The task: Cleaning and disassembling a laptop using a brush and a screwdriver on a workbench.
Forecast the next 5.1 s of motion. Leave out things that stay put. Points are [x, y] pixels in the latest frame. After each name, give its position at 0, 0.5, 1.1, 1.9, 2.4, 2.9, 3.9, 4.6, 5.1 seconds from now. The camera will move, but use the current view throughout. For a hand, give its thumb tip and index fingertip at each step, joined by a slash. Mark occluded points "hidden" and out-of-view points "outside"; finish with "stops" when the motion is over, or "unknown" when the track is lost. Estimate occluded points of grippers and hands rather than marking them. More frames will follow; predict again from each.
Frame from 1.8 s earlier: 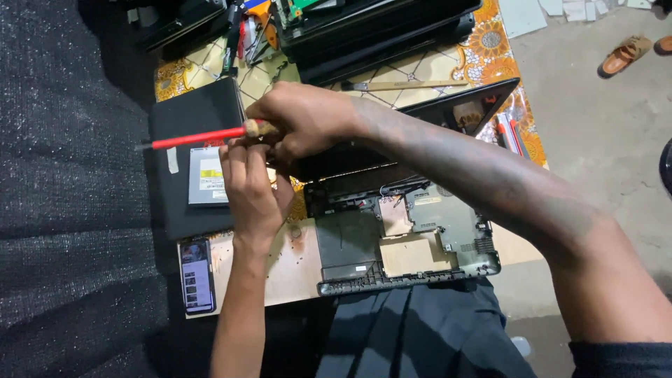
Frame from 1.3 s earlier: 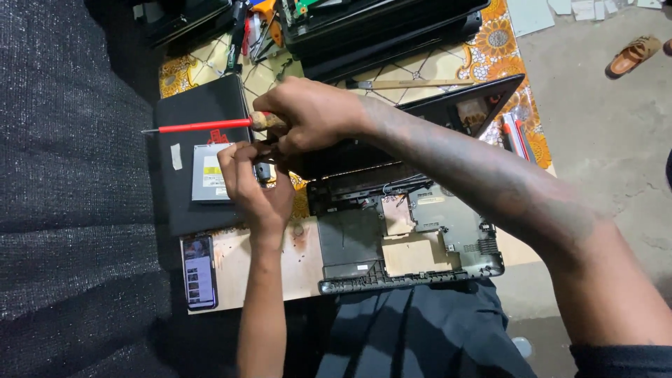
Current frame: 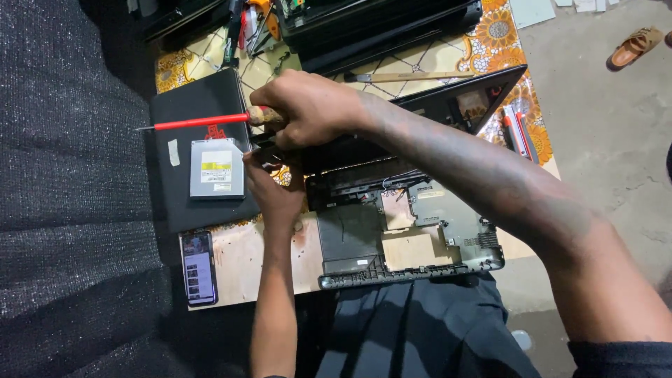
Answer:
red screwdriver with taped handle: [223, 119] [220, 122] [223, 121] [222, 113] [219, 151] [303, 155] [524, 96] [614, 81] [597, 80]
partly disassembled Toshiba laptop: [399, 189] [399, 191] [400, 190] [398, 189] [398, 191] [396, 190] [401, 182] [407, 177] [403, 176]
left hand: [295, 165]/[264, 150] [291, 166]/[271, 150] [307, 177]/[287, 160] [293, 173]/[284, 160] [297, 166]/[288, 157] [252, 146]/[253, 139] [388, 117]/[380, 113] [420, 117]/[407, 113] [424, 112]/[408, 106]
right hand: [282, 138]/[283, 122] [285, 138]/[285, 122] [283, 139]/[286, 121] [286, 130]/[284, 120] [262, 141]/[254, 134] [329, 136]/[333, 117] [466, 92]/[501, 104] [502, 86]/[543, 102] [500, 104]/[535, 109]

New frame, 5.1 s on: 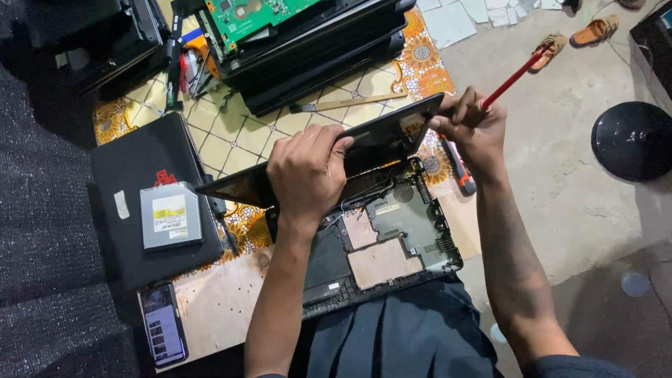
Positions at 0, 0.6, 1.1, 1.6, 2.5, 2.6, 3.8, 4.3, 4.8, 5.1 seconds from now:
red screwdriver with taped handle: [499, 92] [459, 122] [432, 131] [430, 132] [455, 149] [493, 135] [451, 253] [436, 259] stops
left hand: [357, 137]/[343, 133] [334, 151]/[330, 134] [229, 193]/[219, 173] [250, 191]/[240, 175] [208, 183]/[207, 178] [209, 185]/[207, 181] [244, 191]/[253, 201] [243, 173]/[255, 186] [250, 166]/[258, 169] [252, 168]/[260, 171]
right hand: [427, 120]/[457, 122] [411, 148]/[435, 146] [406, 158]/[414, 148] [403, 151]/[411, 143] [410, 147]/[427, 158] [421, 135]/[444, 147] [447, 225]/[458, 249] [433, 231]/[443, 250] stops

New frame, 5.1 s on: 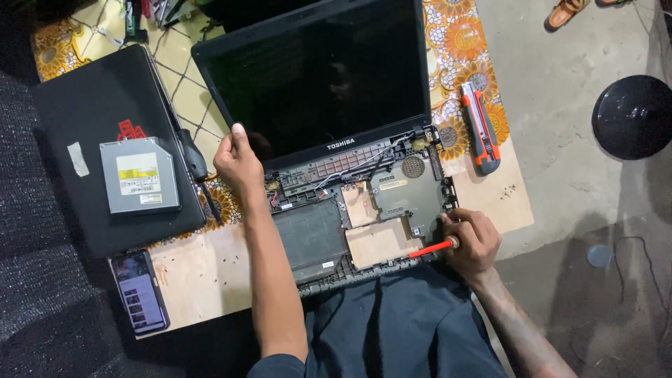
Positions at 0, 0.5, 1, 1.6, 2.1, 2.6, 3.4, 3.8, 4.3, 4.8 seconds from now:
red screwdriver with taped handle: [439, 247] [457, 217] [477, 221] [463, 185] [450, 181] [398, 240] [179, 291] [265, 250] [273, 247] [273, 244]
partly disassembled Toshiba laptop: [345, 167] [346, 167] [348, 161] [345, 128] [343, 126] [343, 133] stops
left hand: [239, 129]/[249, 133] [231, 137]/[247, 142] [225, 129]/[239, 143] [224, 97]/[236, 109] [227, 117]/[232, 108] [316, 244]/[312, 216] [170, 285]/[170, 268] [265, 250]/[254, 240] [271, 243]/[260, 233] [266, 244]/[261, 237]
right hand: [444, 216]/[450, 236] [454, 218]/[467, 199] [458, 206]/[459, 200] [452, 173]/[456, 165] [451, 181]/[460, 166] [412, 256]/[408, 237] [440, 218]/[441, 214] [452, 211]/[456, 207] stops

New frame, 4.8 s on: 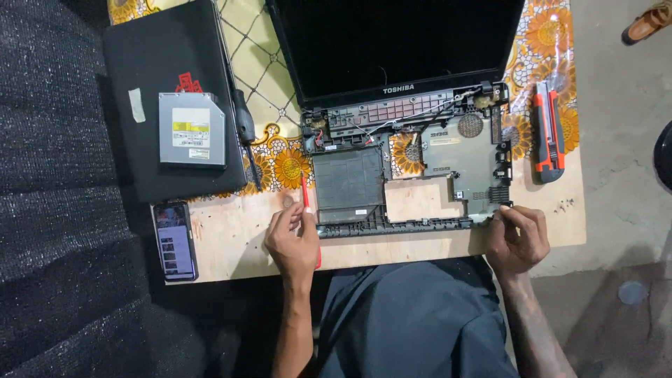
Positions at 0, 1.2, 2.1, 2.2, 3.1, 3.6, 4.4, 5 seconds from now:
long wooden-handled brush: hidden hidden hidden hidden [529, 25] outside [578, 230] [537, 287]
left hand: [305, 212]/[302, 204] [325, 202]/[324, 195] [285, 90]/[289, 87] [282, 114]/[276, 120] [276, 62]/[280, 56] [385, 218]/[393, 213] [410, 236]/[426, 228] [414, 235]/[423, 230]
right hand: [500, 210]/[505, 209] [509, 218]/[516, 212] [492, 48]/[488, 45] [486, 38]/[492, 42] [551, 36]/[544, 8] outside [604, 255]/[587, 246] [602, 333]/[566, 312]

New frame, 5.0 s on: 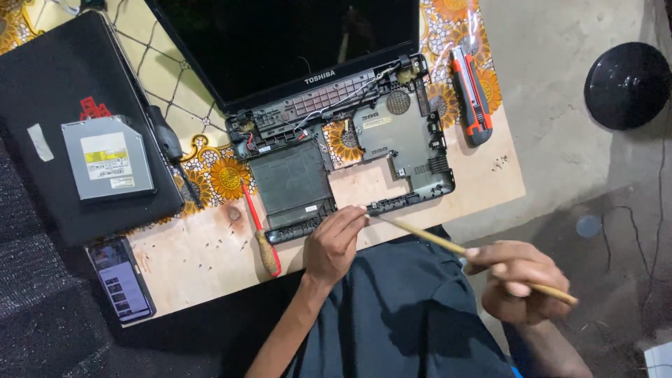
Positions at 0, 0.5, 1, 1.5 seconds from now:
long wooden-handled brush: [468, 253] [532, 222] [492, 215] [383, 247]
left hand: [360, 224]/[367, 217] [347, 224]/[355, 223] [339, 212]/[342, 205] [337, 253]/[343, 235]
right hand: [525, 286]/[498, 272] [574, 240]/[559, 227] [562, 241]/[548, 229] [441, 249]/[444, 237]

